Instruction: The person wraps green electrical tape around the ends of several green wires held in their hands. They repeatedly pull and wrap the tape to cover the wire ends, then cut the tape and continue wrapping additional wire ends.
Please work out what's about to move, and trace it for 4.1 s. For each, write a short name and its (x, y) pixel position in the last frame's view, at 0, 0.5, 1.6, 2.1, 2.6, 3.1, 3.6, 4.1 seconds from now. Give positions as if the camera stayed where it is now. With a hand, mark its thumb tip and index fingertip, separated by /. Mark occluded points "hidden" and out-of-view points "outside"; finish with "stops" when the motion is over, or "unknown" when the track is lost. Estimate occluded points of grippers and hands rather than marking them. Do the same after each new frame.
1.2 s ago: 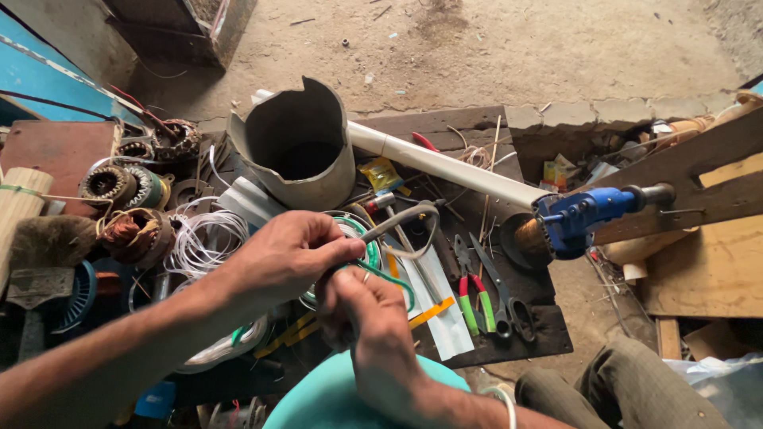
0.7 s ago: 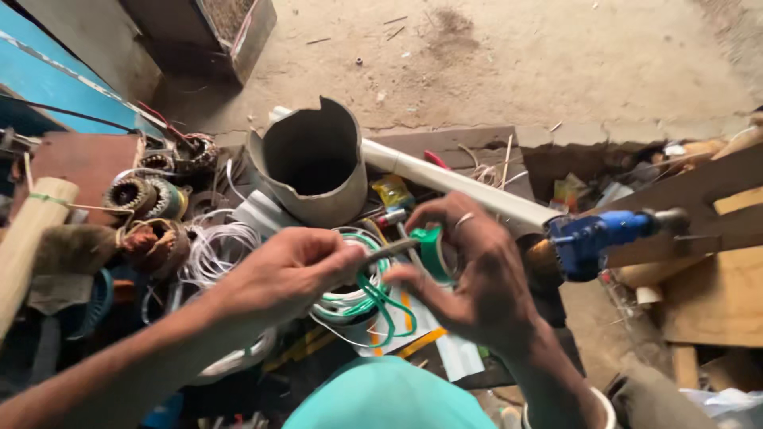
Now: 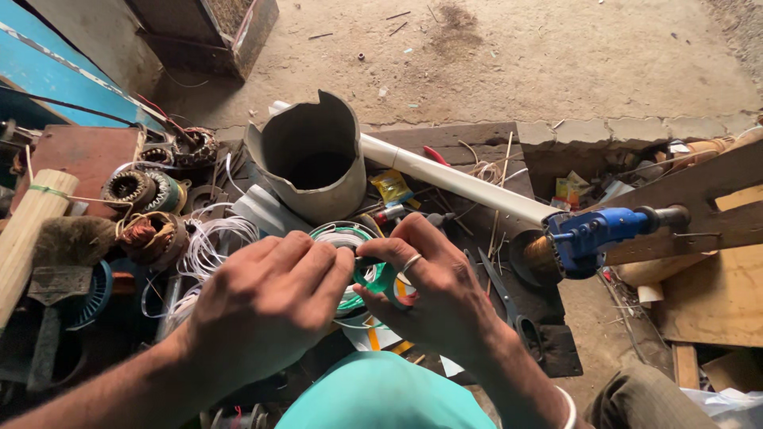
green electrical tape roll: (381, 284) (370, 324) (510, 328) (676, 355) (661, 295) (643, 295) (635, 324) (634, 344)
green wires joined to a grey cable: (358, 262) (353, 309) (425, 316) (547, 331) (519, 295) (508, 301) (503, 307) (499, 318)
left hand: (321, 290)/(336, 255) (336, 300)/(330, 316) (419, 324)/(431, 318) (536, 360)/(531, 339) (367, 332)/(385, 317) (308, 311)/(314, 303) (301, 225)/(301, 219) (311, 225)/(316, 217)
right hand: (360, 296)/(365, 252) (376, 320)/(352, 289) (459, 327)/(475, 298) (593, 336)/(619, 300) (601, 292)/(617, 271) (592, 292)/(607, 274) (589, 318)/(604, 298) (586, 335)/(602, 314)

